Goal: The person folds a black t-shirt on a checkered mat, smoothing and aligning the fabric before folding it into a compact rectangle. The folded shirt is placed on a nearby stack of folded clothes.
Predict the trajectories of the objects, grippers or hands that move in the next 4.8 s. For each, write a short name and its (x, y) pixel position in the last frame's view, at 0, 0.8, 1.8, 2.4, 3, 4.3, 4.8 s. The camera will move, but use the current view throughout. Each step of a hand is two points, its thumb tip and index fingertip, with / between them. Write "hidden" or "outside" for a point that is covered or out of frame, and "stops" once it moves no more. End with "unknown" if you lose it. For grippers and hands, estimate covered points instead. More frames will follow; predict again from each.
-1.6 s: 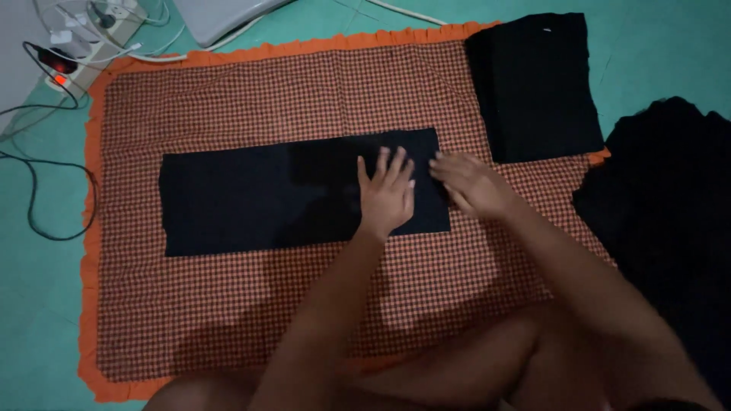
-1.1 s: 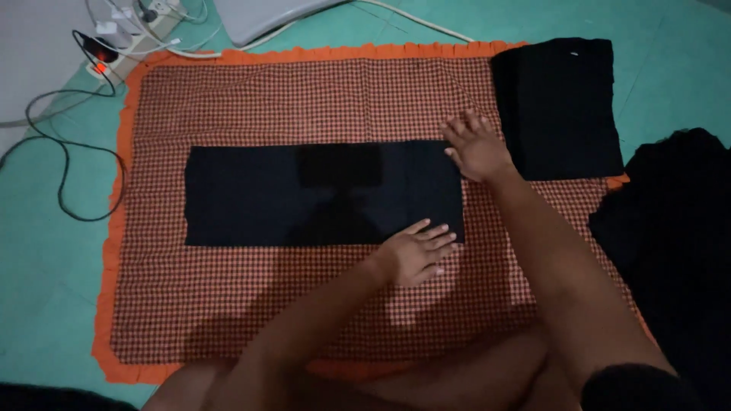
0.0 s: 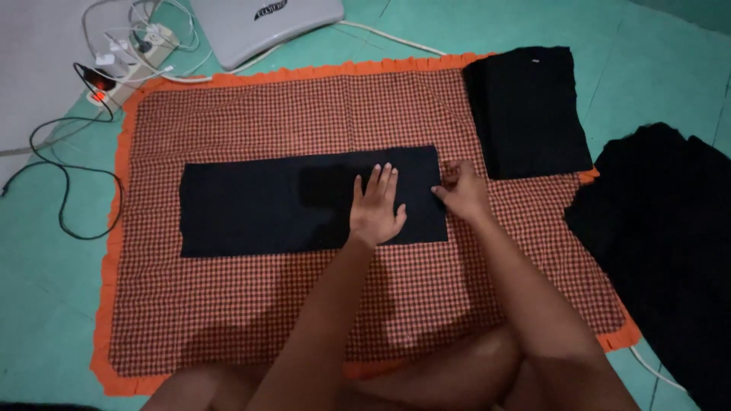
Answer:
black t-shirt: (313, 203) (310, 200) (284, 202) (269, 203) (269, 198) (244, 205) (245, 205)
left hand: (402, 204)/(395, 168) (403, 205)/(406, 189) (368, 198)/(352, 165) (229, 211)/(221, 162) (208, 222)/(202, 182) (184, 215)/(184, 188) (189, 193)/(185, 178)
right hand: (435, 188)/(451, 167) (419, 201)/(422, 160) (396, 199)/(390, 147) (365, 224)/(357, 182) (262, 264)/(251, 237) (261, 221)/(251, 191) (262, 203)/(270, 158)

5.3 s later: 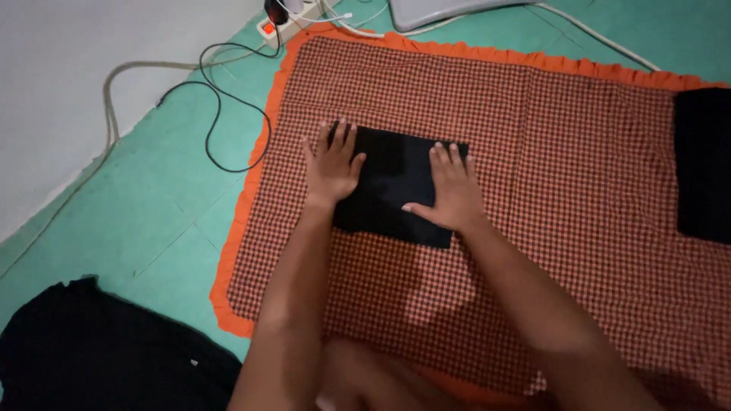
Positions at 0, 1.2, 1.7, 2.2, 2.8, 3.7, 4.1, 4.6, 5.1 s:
black t-shirt: (396, 185) (389, 181) (388, 183) (392, 179) (381, 182) (389, 186) (386, 188) (382, 182) (388, 182)
left hand: (365, 153)/(354, 128) (376, 191)/(369, 154) (358, 156)/(337, 121) (380, 204)/(370, 160) (437, 279)/(450, 233) (370, 216)/(326, 189) (370, 219)/(321, 195) (367, 221)/(339, 188) (378, 228)/(349, 190)
right hand: (406, 209)/(432, 151) (402, 224)/(408, 178) (437, 178)/(455, 139) (405, 240)/(402, 195) (421, 170)/(404, 150) (349, 139)/(336, 113) (338, 136)/(321, 120) (397, 154)/(391, 132) (449, 243)/(433, 229)

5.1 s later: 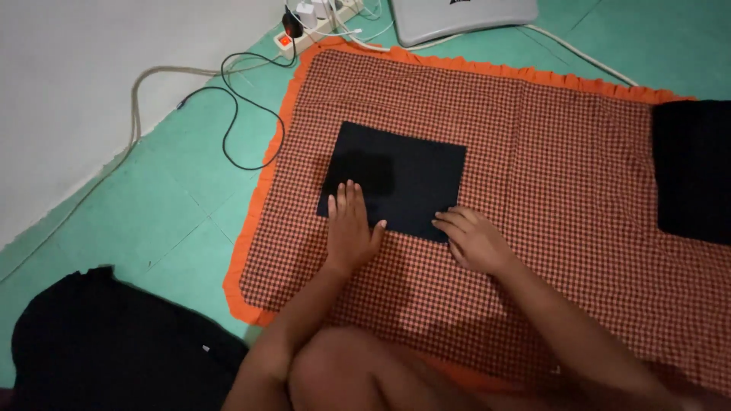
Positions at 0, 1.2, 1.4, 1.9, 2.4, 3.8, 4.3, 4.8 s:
black t-shirt: (394, 180) (391, 166) (405, 156) (526, 251) (507, 248) (515, 248) (507, 247) (509, 247)
left hand: (384, 222)/(358, 188) (343, 206)/(344, 177) (332, 168)/(340, 145) (475, 200)/(467, 190) (468, 190)/(460, 183) (469, 240)/(449, 198) (450, 261)/(429, 214) (461, 226)/(434, 220)
right hand: (450, 238)/(435, 225) (440, 191)/(440, 188) (464, 164)/(464, 155) (644, 213)/(647, 209) (579, 212)/(580, 206) (520, 270)/(547, 227) (516, 303)/(537, 243) (512, 256)/(531, 227)

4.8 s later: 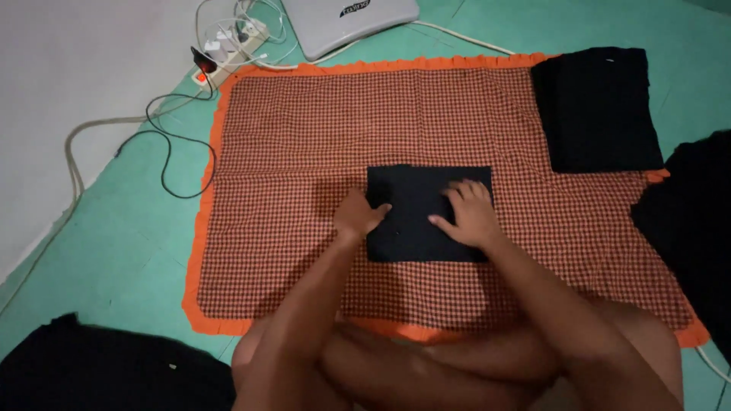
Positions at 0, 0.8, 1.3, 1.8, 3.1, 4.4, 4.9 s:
black t-shirt: (427, 213) (437, 215) (463, 194) (605, 188) (590, 117) (604, 104) (607, 110)
left hand: (384, 204)/(362, 204) (422, 228)/(395, 196) (426, 193)/(420, 180) (592, 137)/(591, 131) (571, 126)/(550, 127) (601, 157)/(597, 127) (450, 206)/(421, 180)
right hand: (429, 220)/(442, 192) (405, 190)/(391, 177) (507, 164)/(505, 147) (711, 134)/(723, 122) (641, 126)/(647, 113) (585, 163)/(634, 110) (519, 219)/(526, 172)

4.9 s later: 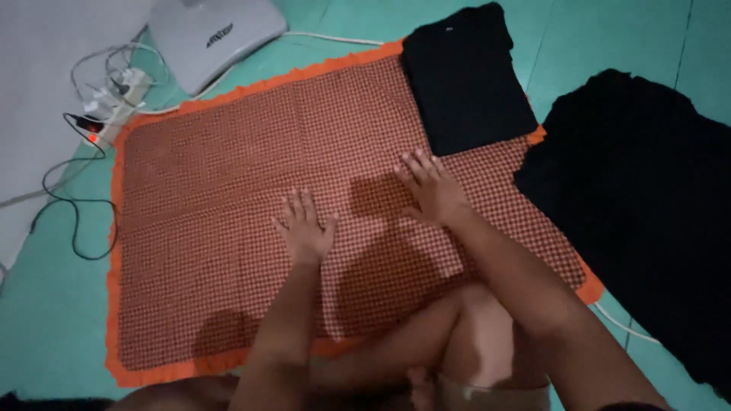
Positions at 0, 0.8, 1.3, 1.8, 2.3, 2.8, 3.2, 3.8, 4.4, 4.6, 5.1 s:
left hand: (335, 215)/(307, 194) (298, 243)/(264, 223) (284, 255)/(239, 246) (284, 283)/(233, 250) (293, 297)/(235, 247) (357, 266)/(322, 210) (425, 290)/(410, 241) (424, 294)/(414, 242) (491, 252)/(490, 220) (565, 274)/(570, 237) (598, 273)/(587, 208)
right hand: (402, 213)/(397, 166) (394, 236)/(406, 173) (384, 243)/(402, 174) (388, 245)/(404, 178) (389, 245)/(406, 177) (452, 206)/(461, 166) (508, 260)/(527, 216) (504, 264)/(526, 217) (645, 236)/(679, 203) (675, 224)/(696, 226) (669, 223)/(691, 228)

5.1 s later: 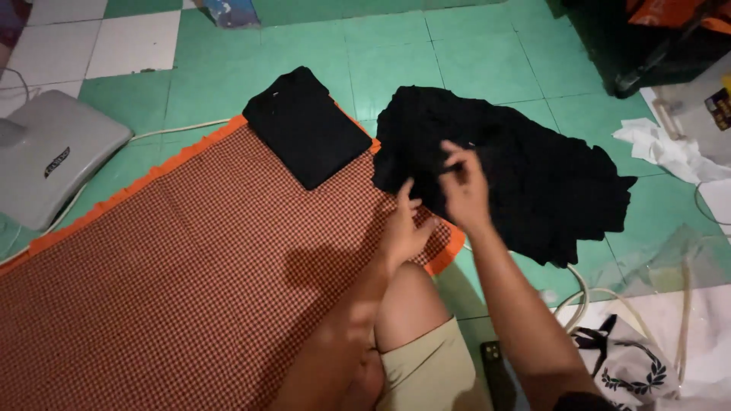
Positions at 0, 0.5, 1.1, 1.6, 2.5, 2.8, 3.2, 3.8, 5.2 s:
black t-shirt: (457, 160) (301, 252) (219, 337) (215, 332) (244, 330) (243, 317) (239, 311) (218, 332) (205, 327)
left hand: (435, 222)/(410, 182) (279, 235)/(270, 218) (150, 326)/(148, 313) (152, 304)/(157, 295) (142, 336)/(160, 325) (143, 320)/(150, 319) (134, 359)/(143, 350) (195, 314)/(192, 304) (97, 351)/(88, 364)
right hand: (445, 170)/(453, 168) (313, 283)/(309, 255) (240, 311)/(243, 303) (254, 339)/(257, 320) (242, 314)/(243, 302) (244, 287)/(231, 283) (269, 253)/(254, 232) (212, 296)/(202, 289) (252, 259)/(257, 247)

